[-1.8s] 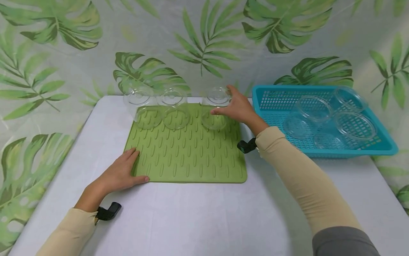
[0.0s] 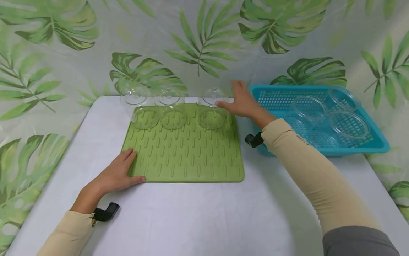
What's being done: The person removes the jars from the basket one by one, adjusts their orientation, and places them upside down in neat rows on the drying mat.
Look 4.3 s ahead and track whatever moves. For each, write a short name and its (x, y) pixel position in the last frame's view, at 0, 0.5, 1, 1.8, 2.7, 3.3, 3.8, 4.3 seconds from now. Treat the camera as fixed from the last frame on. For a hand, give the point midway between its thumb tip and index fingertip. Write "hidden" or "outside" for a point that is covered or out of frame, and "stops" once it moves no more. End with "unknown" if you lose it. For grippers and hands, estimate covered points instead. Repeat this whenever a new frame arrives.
clear plastic jar: (302, 117) (302, 117) (302, 117) (298, 117) (282, 114) (272, 109) stops
right hand: (228, 92) (276, 89) (300, 91) (304, 107) (288, 105) (275, 100) stops

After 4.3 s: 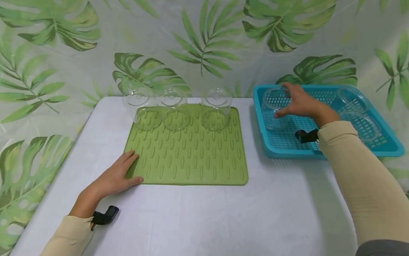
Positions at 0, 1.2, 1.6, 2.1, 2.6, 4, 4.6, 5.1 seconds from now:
clear plastic jar: (275, 108) (282, 109) (294, 97) (307, 86) (309, 84) (266, 97) (249, 107) (227, 121)
right hand: (279, 100) (289, 98) (302, 88) (319, 80) (315, 77) (268, 95) (253, 107) (231, 121)

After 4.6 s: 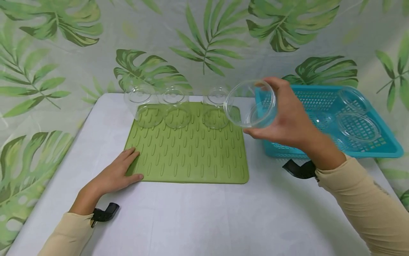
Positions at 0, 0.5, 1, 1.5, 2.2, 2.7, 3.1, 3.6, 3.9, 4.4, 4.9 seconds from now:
clear plastic jar: (252, 106) (230, 120) (213, 132) (202, 144) (201, 149) (198, 156) (200, 162) (203, 161) (203, 155) (202, 146) (203, 146)
left hand: (145, 163) (143, 157) (170, 143) (198, 145) (206, 149) (198, 156) (192, 164) (190, 161) (182, 151) (182, 141) (181, 144)
right hand: (256, 106) (234, 120) (214, 134) (206, 147) (203, 152) (204, 157) (213, 165) (218, 164) (225, 155) (231, 139) (229, 140)

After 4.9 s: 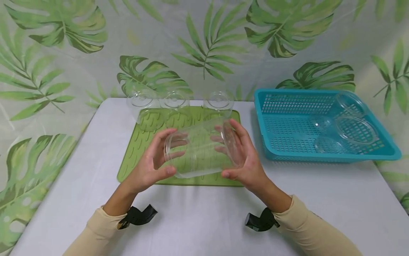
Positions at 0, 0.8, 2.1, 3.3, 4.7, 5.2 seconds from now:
clear plastic jar: (203, 148) (223, 152) (236, 157) (191, 141) (147, 138) (147, 138)
left hand: (181, 146) (147, 160) (133, 174) stops
right hand: (227, 142) (243, 146) (252, 153) (198, 136) (151, 130) (151, 129)

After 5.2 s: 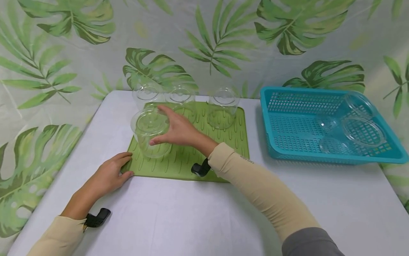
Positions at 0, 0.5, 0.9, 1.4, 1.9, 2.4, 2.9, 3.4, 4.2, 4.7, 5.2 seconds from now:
clear plastic jar: (152, 132) (150, 132) (150, 132) (145, 134) (142, 135) stops
right hand: (157, 123) (154, 123) (154, 122) (149, 125) (147, 126) (147, 128) (153, 135) (214, 142) (317, 120) (346, 116) (367, 119)

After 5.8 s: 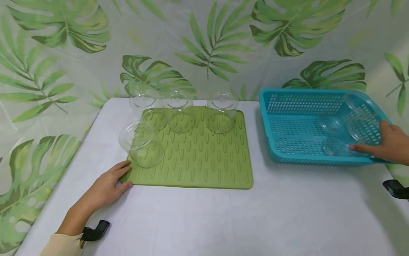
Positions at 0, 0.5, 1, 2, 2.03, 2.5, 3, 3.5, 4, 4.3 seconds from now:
clear plastic jar: (355, 137) (354, 135) (358, 136) (369, 127) (370, 126) (364, 117) (351, 113) (330, 115) (318, 115) (312, 119)
right hand: (365, 132) (367, 132) (369, 132) (382, 116) (382, 116) (379, 112) (358, 107) (334, 111) (321, 111) (314, 113)

